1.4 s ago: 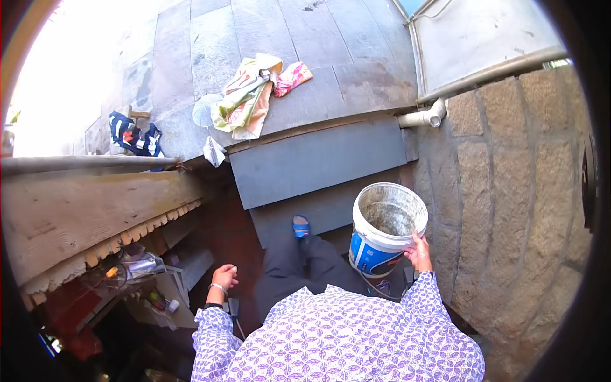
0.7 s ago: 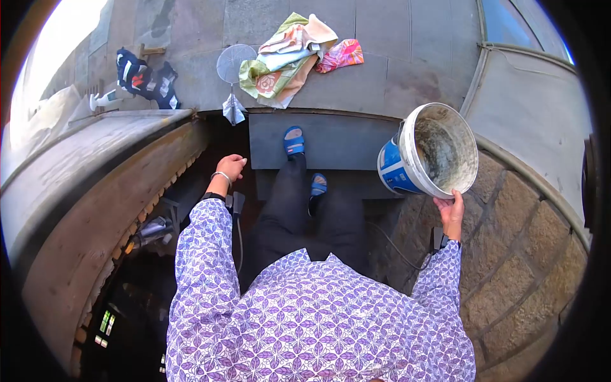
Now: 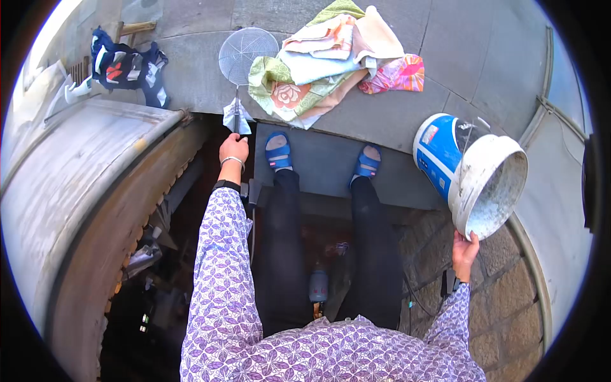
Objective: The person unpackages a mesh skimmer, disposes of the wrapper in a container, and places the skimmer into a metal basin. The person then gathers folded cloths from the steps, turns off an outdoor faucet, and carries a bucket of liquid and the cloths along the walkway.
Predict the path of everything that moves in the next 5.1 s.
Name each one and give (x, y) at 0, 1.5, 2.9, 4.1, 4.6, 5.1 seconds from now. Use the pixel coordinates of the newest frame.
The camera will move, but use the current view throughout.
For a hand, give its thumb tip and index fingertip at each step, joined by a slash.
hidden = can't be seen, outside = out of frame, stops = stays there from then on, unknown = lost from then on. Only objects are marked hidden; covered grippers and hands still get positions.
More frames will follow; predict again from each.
wire mesh skimmer: (247, 62) (234, 90) (306, 96) (413, 122) (416, 114) (408, 93)
white printed plastic bag: (237, 117) (279, 164) (303, 208) (272, 66) (242, 164) (235, 210)
left hand: (246, 138)/(240, 136) (262, 130)/(265, 129) (314, 153)/(321, 153) (321, 55)/(320, 35) (265, 132)/(266, 118) (176, 218)/(170, 197)
right hand: (473, 231)/(471, 224) (287, 173)/(297, 129) (306, 195)/(309, 165) (403, 185)/(404, 167) (397, 178)/(400, 160) (378, 237)/(389, 198)

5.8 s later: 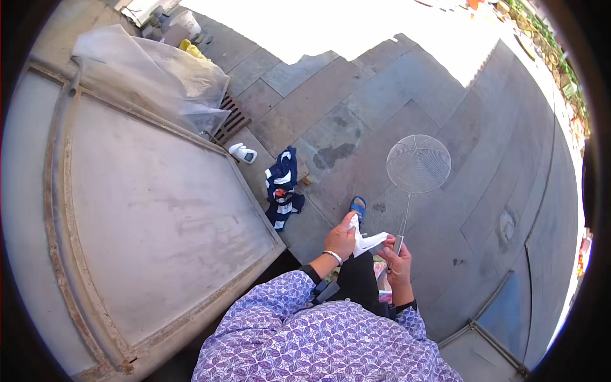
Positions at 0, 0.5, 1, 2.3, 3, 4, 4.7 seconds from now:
wire mesh skimmer: (418, 170) (393, 33) outside outside (176, 1) (162, 12) (171, 3)
white printed plastic bag: (365, 241) (371, 109) (300, 27) outside (182, 1) (168, 9) (174, 1)
red plastic bag: hidden hidden hidden (146, 15) (142, 43) (153, 6) outside
left hand: (353, 229)/(353, 212) (360, 103)/(354, 104) (278, 29)/(279, 32) outside (144, 52)/(147, 57) (166, 7)/(166, 9) (172, 0)/(174, 2)
right hand: (385, 250)/(389, 241) (393, 93)/(393, 87) (343, 8)/(344, 7) outside outside (168, 6)/(169, 8) outside/(177, 1)

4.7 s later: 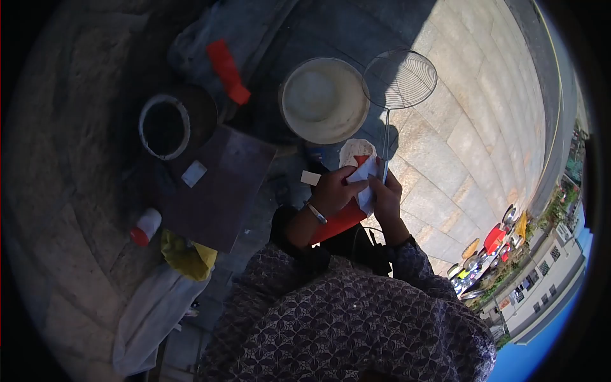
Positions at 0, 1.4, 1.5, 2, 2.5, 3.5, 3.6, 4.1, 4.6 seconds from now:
wire mesh skimmer: (399, 86) (373, 148) (366, 154) (335, 165) (397, 90) hidden hidden (444, 130) (490, 150)
white printed plastic bag: (359, 172) (363, 199) (359, 205) (342, 219) (351, 232) (347, 242) (342, 247) (328, 259) (313, 247)
red plastic bag: (342, 218) (317, 201) (310, 215) (294, 246) (310, 238) (304, 272) (302, 283) (323, 303) (315, 284)
white plastic bucket: (325, 100) (325, 100) (325, 100) (325, 100) (325, 100) (353, 134) (362, 140) (399, 165) (432, 179)
left hand: (361, 180)/(357, 171) (362, 217)/(357, 200) (364, 224)/(357, 202) (336, 222)/(334, 217) (332, 241)/(325, 233) (329, 253)/(328, 250) (326, 258)/(321, 253) (311, 274)/(304, 266) (293, 261)/(293, 259)
right hand: (372, 177)/(374, 161) (359, 208)/(362, 197) (358, 213)/(359, 202) (356, 223)/(354, 212) (374, 134)/(375, 131) (395, 142)/(395, 139) (404, 143)/(404, 139) (432, 178)/(438, 167) (472, 201)/(476, 189)

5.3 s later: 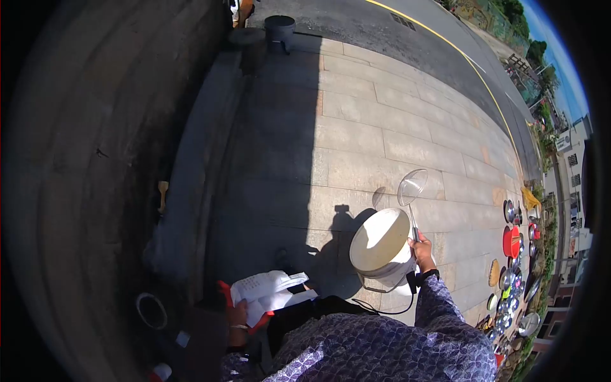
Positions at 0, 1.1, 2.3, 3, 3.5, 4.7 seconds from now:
wire mesh skimmer: (412, 189) (380, 62) outside outside (235, 3) (237, 33)
white printed plastic bag: (267, 291) (220, 118) (254, 65) (274, 76) (314, 98) (310, 117)
red plastic bag: (231, 299) (197, 113) (237, 66) (257, 82) (318, 108) (315, 130)
white plastic bucket: (384, 248) (349, 80) outside outside (244, 8) (208, 54)
left hand: (245, 299)/(241, 297) (209, 114)/(204, 120) (246, 62)/(241, 69) (267, 76)/(263, 84) (317, 100)/(320, 107) (316, 119)/(315, 123)
right hand: (409, 239)/(415, 229) (376, 82)/(381, 83) outside outside (253, 6)/(251, 7) (257, 36)/(256, 33)

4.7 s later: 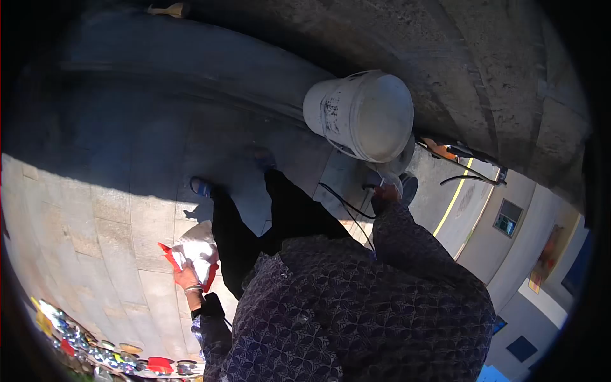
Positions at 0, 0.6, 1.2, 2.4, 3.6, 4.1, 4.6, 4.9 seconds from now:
wire mesh skimmer: (393, 158) (117, 134) hidden hidden hidden hidden hidden hidden
white printed plastic bag: (197, 250) (119, 279) hidden hidden hidden hidden hidden hidden
red plastic bag: (173, 258) (110, 295) hidden hidden hidden hidden hidden hidden
left hand: (188, 261)/(185, 257) (118, 293)/(118, 292) unknown
right hand: (373, 188)/(380, 187) (154, 152)/(159, 149) unknown

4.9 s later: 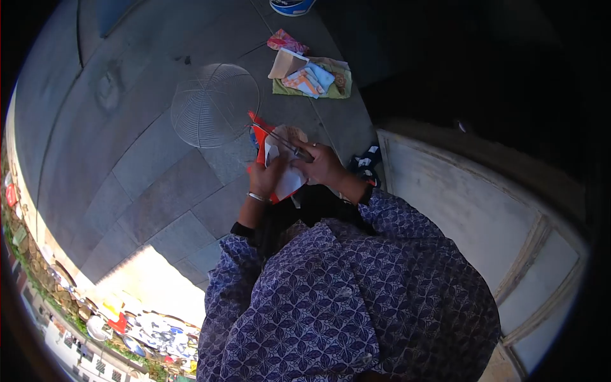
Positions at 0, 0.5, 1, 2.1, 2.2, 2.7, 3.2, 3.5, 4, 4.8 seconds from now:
wire mesh skimmer: (220, 108) (201, 69) (256, 108) (360, 171) (358, 167) (340, 144) (294, 103) (284, 111) (278, 110) (260, 78)
white printed plastic bag: (285, 162) (260, 110) (297, 145) (363, 188) (361, 187) (341, 170) (361, 158) (364, 157) (365, 168) (393, 104)
red plastic bag: (260, 137) (242, 81) (283, 116) (377, 162) (376, 160) (359, 144) (382, 139) (383, 140) (383, 151) (372, 116)
left hand: (282, 157)/(279, 149) (251, 112)/(254, 107) (281, 139)/(283, 140) (363, 181)/(363, 169) (361, 179)/(361, 165) (334, 157)/(335, 150) (293, 135)/(292, 134) (283, 141)/(281, 140) (277, 137)/(275, 136) (279, 109)/(276, 109)
right hand: (296, 166)/(294, 143) (261, 127)/(262, 105) (300, 152)/(304, 134) (367, 188)/(362, 186) (366, 186)/(362, 184) (352, 170)/(349, 164) (370, 160)/(369, 155) (372, 160)/(373, 155) (372, 169)/(372, 166) (399, 106)/(393, 103)

